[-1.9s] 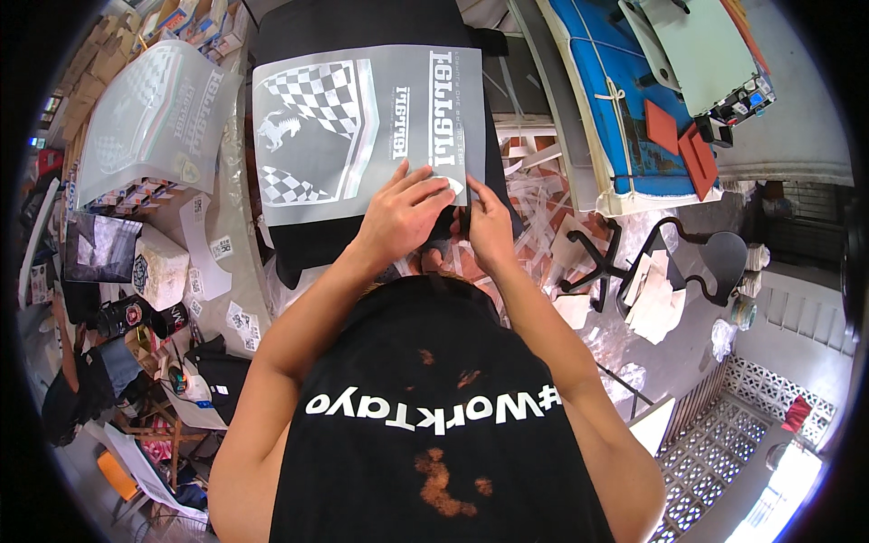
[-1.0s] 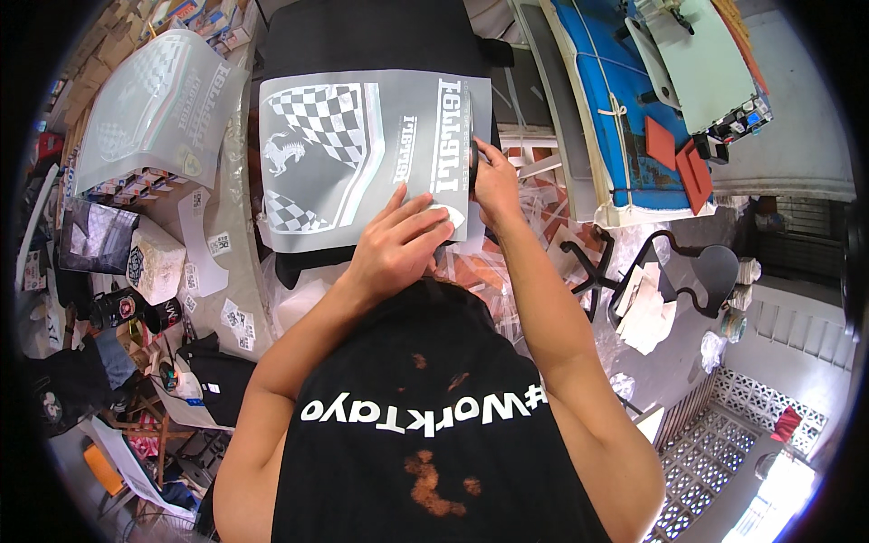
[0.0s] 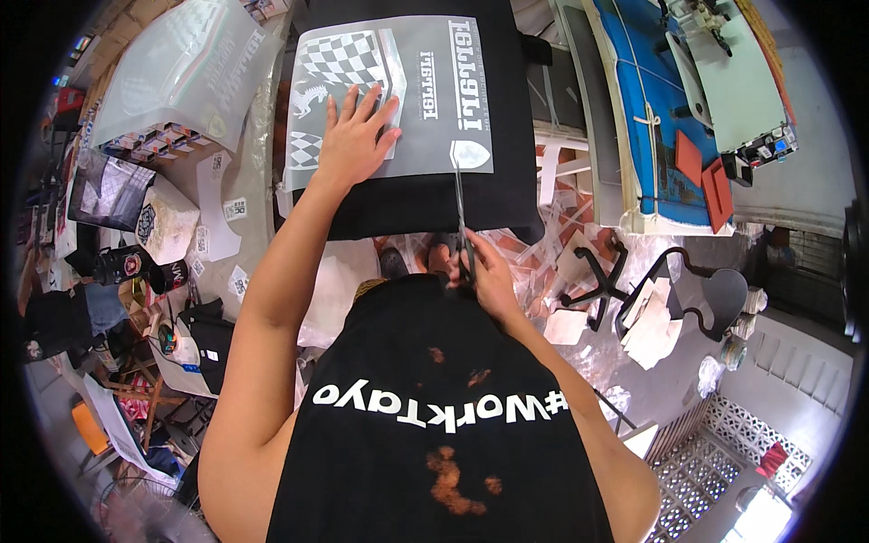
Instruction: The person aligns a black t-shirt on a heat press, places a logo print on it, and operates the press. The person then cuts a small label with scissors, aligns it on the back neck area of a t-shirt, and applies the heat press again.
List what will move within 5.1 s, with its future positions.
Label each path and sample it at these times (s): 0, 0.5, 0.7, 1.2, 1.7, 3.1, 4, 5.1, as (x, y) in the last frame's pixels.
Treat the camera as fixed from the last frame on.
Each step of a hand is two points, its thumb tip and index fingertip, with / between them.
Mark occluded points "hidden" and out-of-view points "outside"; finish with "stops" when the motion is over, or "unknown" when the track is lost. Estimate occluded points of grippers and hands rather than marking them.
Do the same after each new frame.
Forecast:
black-handled scissors: (463, 233) (459, 232) (461, 231) (462, 223) (459, 214) (462, 160) (503, 91) (512, 196)
large transfer sheet with checkered shield print: (369, 92) (368, 101) (368, 100) (365, 101) (369, 110) (368, 143) (314, 179) (219, 340)
Ferrari logo transfer strip: (468, 90) (471, 93) (471, 94) (470, 91) (474, 102) (484, 132) (477, 154) (380, 145)
left hand: (396, 131)/(394, 100) (404, 139)/(401, 109) (438, 179)/(444, 154) (444, 180)/(450, 164) (441, 188)/(449, 177) (441, 223)/(450, 214) (261, 271)/(266, 257) (431, 173)/(421, 140)
right hand: (464, 254)/(461, 231) (457, 242)/(455, 219) (458, 243)/(455, 220) (459, 238)/(456, 216) (457, 226)/(453, 207) (462, 173)/(457, 161) (482, 135)/(494, 102) (500, 218)/(500, 203)

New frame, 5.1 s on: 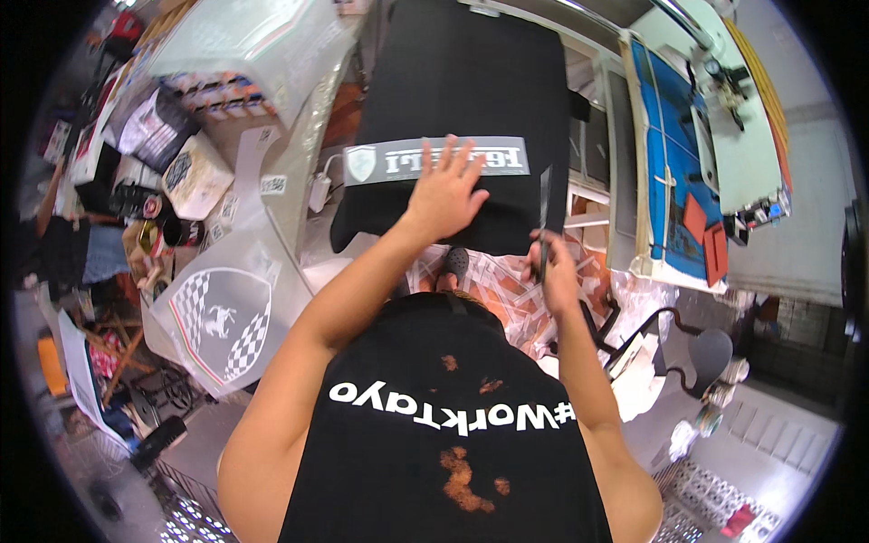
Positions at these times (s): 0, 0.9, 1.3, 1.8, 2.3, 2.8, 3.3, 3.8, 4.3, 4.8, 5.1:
black-handled scissors: (543, 228) (510, 260) (512, 251) (515, 239) (569, 260) (511, 257) (507, 260) (508, 249) (510, 235) (521, 240) (591, 274)
Ferrari logo transfer strip: (434, 159) (441, 178) (441, 177) (441, 177) (452, 147) (438, 170) (435, 176) stops
left hand: (478, 193)/(475, 162) (469, 214)/(478, 180) (469, 214)/(478, 179) (467, 215)/(478, 180) (462, 178)/(455, 154) (470, 211)/(472, 176) (471, 214)/(472, 179) (471, 215)/(472, 179) (468, 215)/(472, 179) (469, 216)/(474, 178) (408, 217)/(418, 172)
right hand: (530, 246)/(531, 233) (503, 267)/(499, 256) (503, 256)/(500, 247) (505, 246)/(503, 238) (554, 266)/(556, 256) (503, 273)/(499, 258) (500, 270)/(496, 257) (498, 262)/(497, 251) (501, 244)/(499, 237) (517, 250)/(518, 240) (587, 285)/(597, 264)

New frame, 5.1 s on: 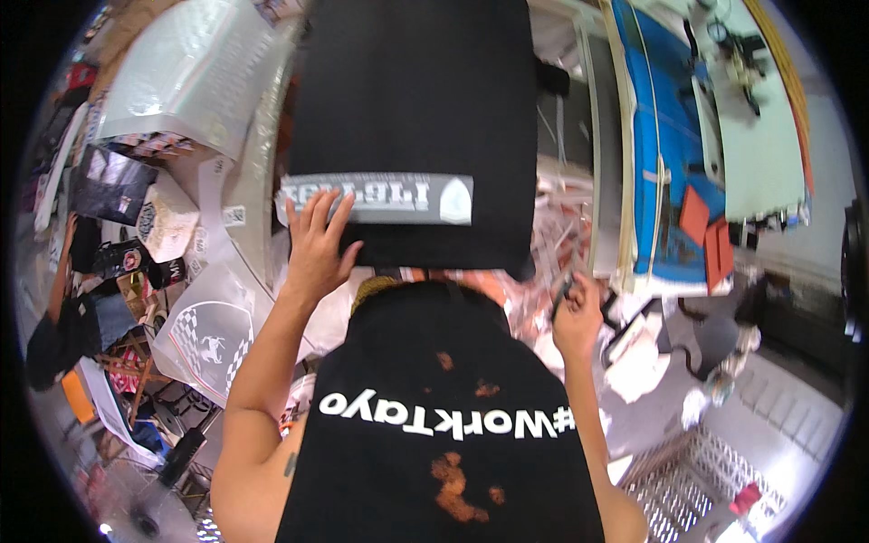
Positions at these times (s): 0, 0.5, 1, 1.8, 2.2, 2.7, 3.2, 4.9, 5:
black-handled scissors: (569, 281) (823, 163) hidden hidden hidden hidden hidden hidden hidden
Ferrari logo transfer strip: (377, 198) (408, 104) (416, 67) (417, 38) (426, 41) (416, 35) (417, 32) hidden hidden
left hand: (356, 243)/(353, 198) (369, 80)/(374, 81) (353, 97)/(349, 75) (367, 78)/(350, 51) (315, 38)/(310, 30) (339, 63)/(333, 47) (347, 71)/(339, 49) unknown
right hand: (565, 293)/(576, 270) (823, 179)/(826, 167) (519, 126)/(537, 100) (472, 81)/(494, 61) (543, 62)/(541, 64) (499, 78)/(517, 63) (477, 79)/(502, 54) unknown

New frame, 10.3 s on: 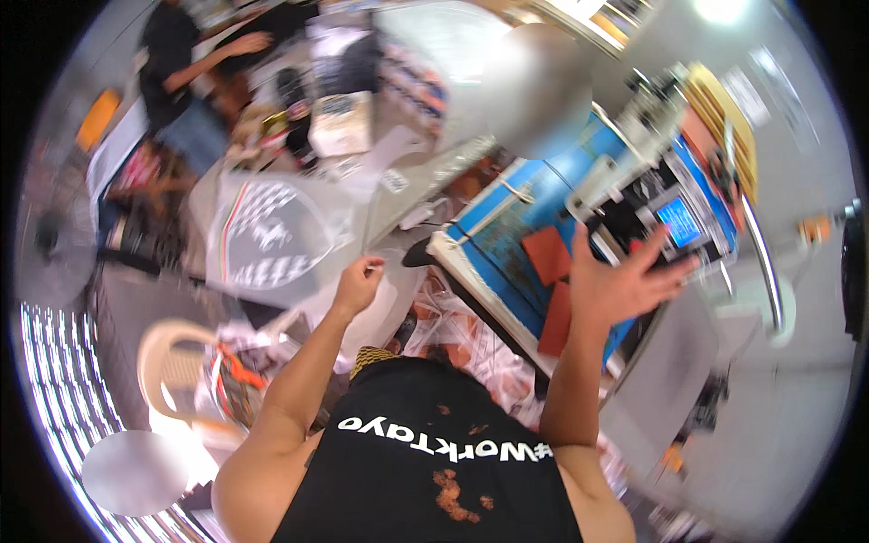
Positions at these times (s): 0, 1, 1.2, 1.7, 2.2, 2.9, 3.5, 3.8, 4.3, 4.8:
blue and white heat press head: (591, 224) hidden hidden hidden hidden hidden hidden hidden (609, 229) (609, 229)
translucent transfer backing film: hidden outside outside outside (251, 532) (246, 512) (137, 378) (268, 370) (380, 348) (364, 317)
left hand: (381, 268)/(383, 262) outside (321, 539)/outside (323, 539)/outside (322, 541)/outside outside outside (253, 514)/(240, 517) (249, 511)/(241, 517) outside
right hand: (586, 228)/(663, 220) (285, 528)/(283, 527) (298, 541)/(296, 541) outside (272, 526)/(268, 524) (234, 505)/(233, 501) (137, 328)/(138, 319) (376, 349)/(375, 339) (467, 400)/(466, 395) (406, 354)/(408, 340)

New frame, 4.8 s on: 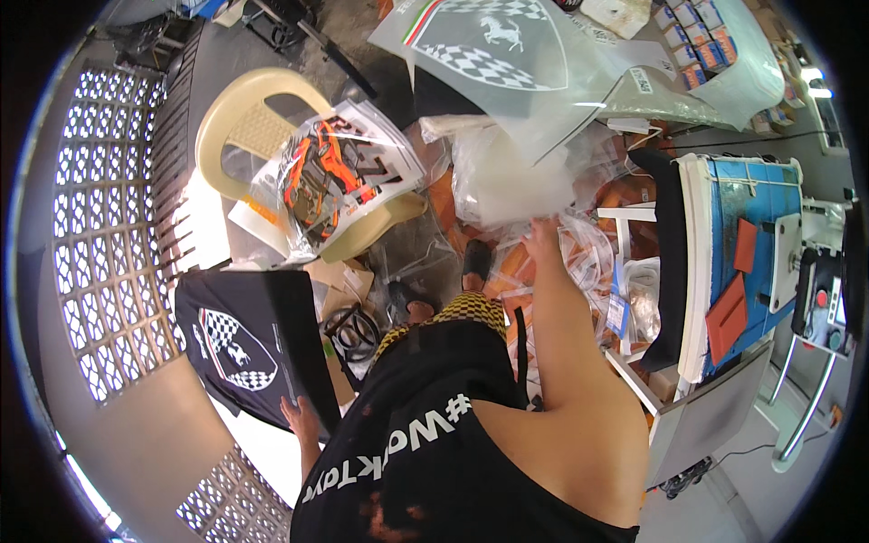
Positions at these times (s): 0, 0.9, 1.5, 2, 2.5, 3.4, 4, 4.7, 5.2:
black t-shirt with checkered shield print: (251, 350) (259, 343) (424, 431) (599, 478) (642, 501) (690, 456) (682, 380) (687, 395) (693, 397)
left hand: (301, 397)/(283, 395) (215, 364)/(218, 365) (452, 521)/(461, 489) (587, 479)/(598, 474) (637, 456)/(648, 456) (748, 429)/(754, 422) (773, 323)/(779, 309) (674, 369)/(665, 357) (657, 366)/(651, 363)
right hand: (529, 238)/(538, 226) (507, 343)/(511, 338) (400, 495)/(407, 475) (596, 536)/(603, 531) outside (688, 517)/(690, 515) (729, 438)/(727, 438) (652, 471)/(639, 464) (651, 481)/(647, 483)

